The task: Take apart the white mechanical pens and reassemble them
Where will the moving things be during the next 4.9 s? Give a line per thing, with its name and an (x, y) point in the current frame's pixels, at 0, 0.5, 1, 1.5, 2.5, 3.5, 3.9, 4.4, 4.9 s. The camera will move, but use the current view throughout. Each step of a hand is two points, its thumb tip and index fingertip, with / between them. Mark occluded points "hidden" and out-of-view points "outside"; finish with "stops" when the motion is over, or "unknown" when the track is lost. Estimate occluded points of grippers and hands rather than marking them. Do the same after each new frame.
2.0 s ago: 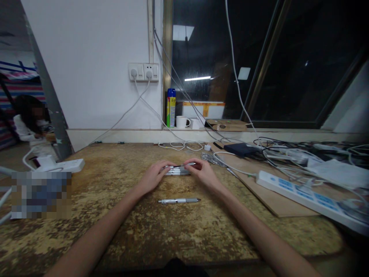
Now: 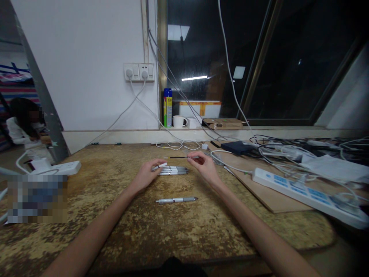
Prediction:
thin black ink refill: (178, 158) (178, 158) (177, 158) (177, 158) (180, 157) (182, 157) (180, 160) (180, 161) (177, 166)
right hand: (188, 160)/(188, 158) (189, 160)/(187, 158) (188, 160)/(188, 158) (188, 159)/(187, 158) (190, 159)/(189, 158) (194, 155)/(191, 163) (192, 157)/(190, 166) (191, 158)/(189, 167) (184, 165)/(182, 166)

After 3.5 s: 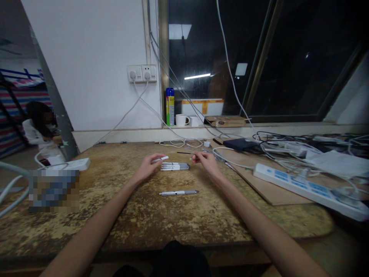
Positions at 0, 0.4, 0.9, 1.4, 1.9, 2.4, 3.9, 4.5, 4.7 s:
white pen barrel: (161, 158) (161, 158) (164, 159) (166, 162) (167, 164) (165, 162) (165, 162) (170, 165) (170, 164)
gray pen grip section: hidden hidden hidden (190, 159) (191, 159) (192, 158) (188, 158) (183, 164) (182, 163)
thin black ink refill: (184, 153) (182, 156) (182, 157) (179, 161) (179, 162) (177, 160) (177, 160) hidden hidden
left hand: (165, 160)/(168, 158) (165, 159)/(167, 157) (166, 161)/(169, 158) (169, 164)/(171, 162) (170, 166)/(172, 164) (169, 163)/(170, 161) (170, 163)/(172, 162) (173, 166)/(175, 165) (173, 166)/(175, 165)
right hand: (195, 151)/(192, 159) (193, 152)/(191, 161) (192, 154)/(190, 162) (185, 161)/(183, 161) (184, 161)/(183, 165) (191, 159)/(188, 156) (184, 162)/(183, 159) (182, 162)/(180, 162) (182, 162)/(179, 161)

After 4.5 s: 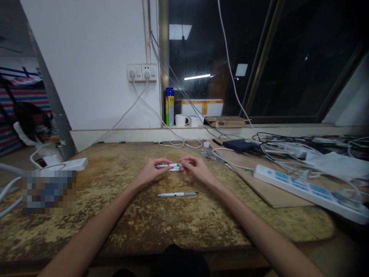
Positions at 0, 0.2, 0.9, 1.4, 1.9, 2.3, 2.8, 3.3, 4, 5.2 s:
white pen barrel: (170, 165) (170, 165) (170, 165) (171, 165) (170, 166) (169, 161) (172, 160) (191, 150) (193, 150) (195, 149)
gray pen grip section: (182, 165) (182, 164) (183, 165) (184, 164) (182, 166) (181, 164) (169, 176) (183, 165) (185, 164) (187, 163)
left hand: (172, 167)/(174, 166) (172, 167)/(174, 166) (173, 168)/(175, 166) (172, 168)/(175, 166) (174, 169)/(175, 167) (172, 163)/(171, 160) (174, 163)/(177, 163) (165, 157)/(170, 162) stops
right hand: (181, 163)/(179, 163) (181, 163)/(179, 162) (182, 163)/(178, 163) (180, 164)/(177, 163) (181, 163)/(178, 163) (180, 161)/(176, 162) (172, 151)/(170, 155) (195, 137)/(191, 148) (199, 137)/(193, 145) (201, 139)/(194, 143)

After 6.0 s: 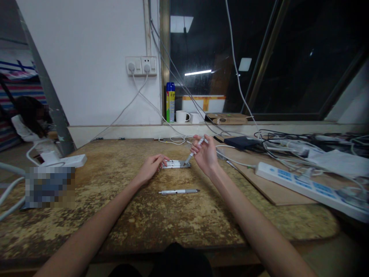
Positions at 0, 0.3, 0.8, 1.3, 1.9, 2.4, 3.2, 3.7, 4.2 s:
white pen barrel: (198, 145) (198, 146) (198, 146) (199, 145) (175, 151) (171, 161) (176, 187) stops
gray pen grip section: (189, 159) (189, 159) (189, 159) (189, 159) (185, 159) (183, 163) (191, 187) stops
left hand: (165, 156)/(170, 161) (165, 156)/(170, 161) (165, 156)/(170, 162) (165, 156)/(170, 162) (165, 152)/(168, 149) (168, 157)/(166, 161) (169, 189)/(168, 188) (167, 191)/(166, 190) (166, 167)/(168, 167)
right hand: (204, 134)/(198, 138) (204, 134)/(197, 137) (205, 135)/(199, 137) (205, 133)/(199, 137) (177, 154)/(175, 150) (180, 158)/(179, 164) (188, 187)/(187, 189) (187, 189)/(187, 191) (189, 167)/(187, 168)

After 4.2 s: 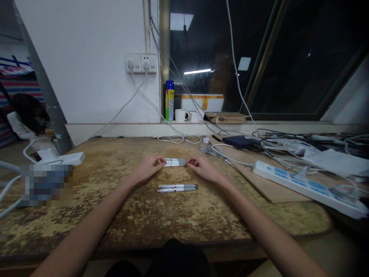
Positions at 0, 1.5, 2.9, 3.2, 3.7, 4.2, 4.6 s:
left hand: (165, 165)/(167, 166) (168, 166)/(175, 165) (171, 165)/(172, 169) (172, 166)/(173, 168) (171, 165)/(171, 170) (170, 165)/(171, 170) (172, 162)/(171, 172)
right hand: (188, 166)/(186, 166) (183, 168)/(181, 167) (179, 165)/(177, 166) (179, 164)/(179, 168) (179, 164)/(178, 163) stops

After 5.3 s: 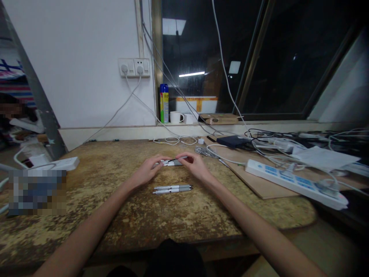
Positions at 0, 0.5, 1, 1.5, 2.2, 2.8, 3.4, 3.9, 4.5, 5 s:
white pen barrel: (161, 162) (158, 161) (160, 163) (154, 158) (153, 158) (153, 159) (154, 159) stops
gray pen grip section: (182, 157) (188, 155) (185, 160) (189, 157) (189, 155) (190, 156) (187, 161) stops
left hand: (165, 164)/(172, 160) (161, 162)/(168, 160) (165, 165)/(172, 163) (158, 159)/(162, 155) (156, 158)/(160, 155) (156, 161)/(159, 157) (157, 160)/(160, 158) stops
right hand: (179, 160)/(176, 159) (184, 156)/(182, 156) (178, 160)/(177, 166) (185, 153)/(184, 159) (184, 157)/(184, 156) (184, 155)/(184, 157) (186, 152)/(184, 159) (186, 152)/(184, 161) stops

